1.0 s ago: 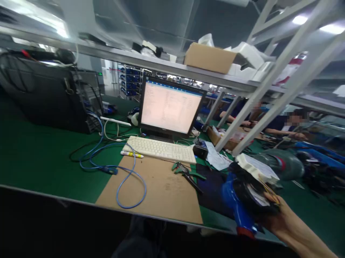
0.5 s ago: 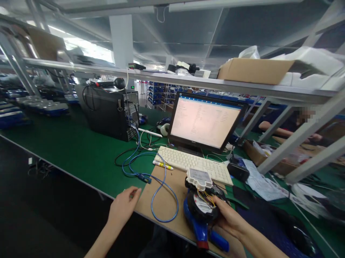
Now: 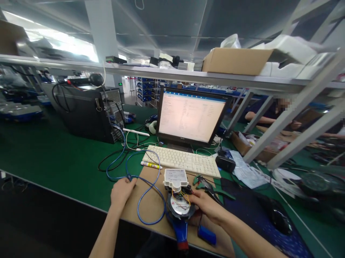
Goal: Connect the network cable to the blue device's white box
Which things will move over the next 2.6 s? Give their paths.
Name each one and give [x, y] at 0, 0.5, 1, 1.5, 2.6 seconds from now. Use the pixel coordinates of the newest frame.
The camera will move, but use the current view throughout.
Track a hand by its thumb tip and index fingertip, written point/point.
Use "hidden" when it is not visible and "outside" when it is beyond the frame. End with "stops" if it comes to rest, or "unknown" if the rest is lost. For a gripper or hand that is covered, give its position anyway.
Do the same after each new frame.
blue network cable: [130, 178] [131, 177] [166, 163] [171, 164] [171, 167]
left hand: [136, 179]/[133, 187] [135, 176]/[130, 177] [168, 167]/[164, 157] [174, 168]/[170, 158] [172, 173]/[170, 162]

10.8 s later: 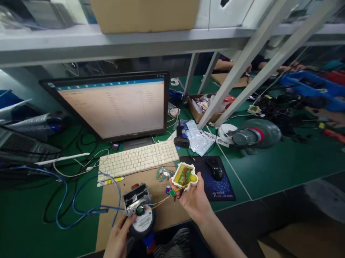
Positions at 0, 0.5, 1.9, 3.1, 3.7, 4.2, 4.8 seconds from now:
blue water meter body: [143, 222] [164, 214] [319, 159] [282, 155] [290, 160] [299, 154] [297, 154]
white electronics box: [185, 176] [253, 180] outside [321, 139] stops
blue battery pack: [171, 195] [227, 225] outside [334, 158] stops
black plastic housing: [136, 197] [185, 188] outside outside outside outside outside
red-orange cutting pliers: hidden [342, 136] [342, 136] outside outside outside outside
left hand: [139, 213]/[138, 211] [168, 206]/[158, 198] [334, 143]/[318, 147] [316, 154]/[277, 157] [315, 154]/[283, 157] [325, 160]/[298, 149] [328, 158]/[292, 151]
right hand: [194, 173]/[178, 171] [275, 180]/[245, 168] outside outside outside outside outside

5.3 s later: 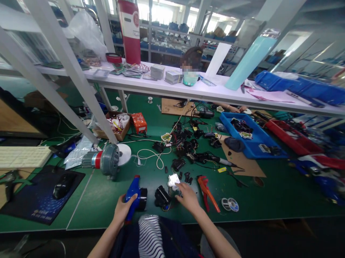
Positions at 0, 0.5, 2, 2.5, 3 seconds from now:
left hand: [134, 193]/[126, 195] [139, 201]/[137, 187] [143, 199]/[149, 188] unknown
right hand: [179, 197]/[178, 186] [174, 194]/[174, 196] [158, 123]/[156, 122] [153, 127]/[153, 127] [164, 130]/[165, 125]

